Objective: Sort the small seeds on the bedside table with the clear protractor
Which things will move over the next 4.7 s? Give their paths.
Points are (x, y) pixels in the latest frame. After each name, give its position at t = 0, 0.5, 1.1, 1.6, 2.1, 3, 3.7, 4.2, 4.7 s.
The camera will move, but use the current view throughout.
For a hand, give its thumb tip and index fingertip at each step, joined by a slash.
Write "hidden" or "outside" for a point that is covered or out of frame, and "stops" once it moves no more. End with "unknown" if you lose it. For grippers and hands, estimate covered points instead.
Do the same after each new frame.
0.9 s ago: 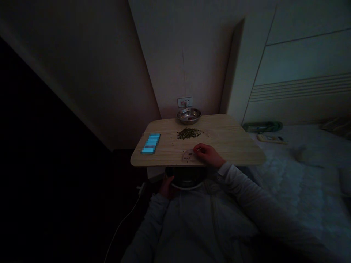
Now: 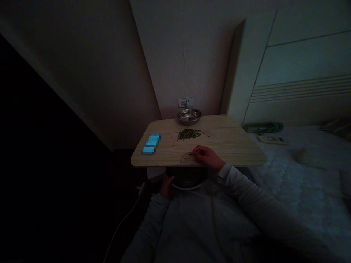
clear plastic protractor: (188, 158) (184, 159) (187, 149) (197, 145) (193, 150) (192, 153) (192, 154) (191, 156) (190, 158)
right hand: (191, 155)/(191, 154) (187, 157)/(187, 155) (190, 148)/(190, 146) (200, 142)/(200, 140) (197, 146)/(197, 145) (196, 150)/(195, 148) (196, 153)/(196, 151) (195, 155)/(195, 153) (195, 155)/(194, 154)

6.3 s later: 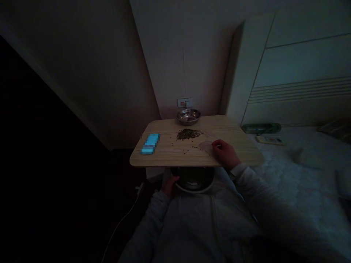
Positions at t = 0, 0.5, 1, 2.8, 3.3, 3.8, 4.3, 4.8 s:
clear plastic protractor: (206, 147) (214, 153) (200, 153) (196, 149) (196, 150) (195, 150) (196, 151) (203, 153)
right hand: (211, 145)/(211, 144) (219, 152)/(219, 151) (204, 150)/(203, 149) (200, 143)/(200, 141) unknown

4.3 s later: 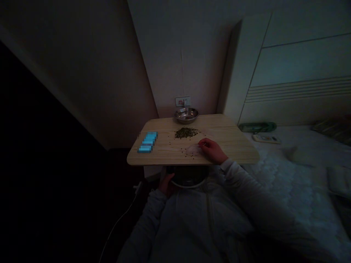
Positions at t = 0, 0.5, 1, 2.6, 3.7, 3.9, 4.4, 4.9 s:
clear plastic protractor: (193, 150) (201, 151) (198, 153) (200, 147) (195, 153) stops
right hand: (197, 144)/(197, 143) (206, 147)/(205, 145) (203, 149)/(203, 148) (204, 143)/(203, 141) (200, 148)/(199, 147) stops

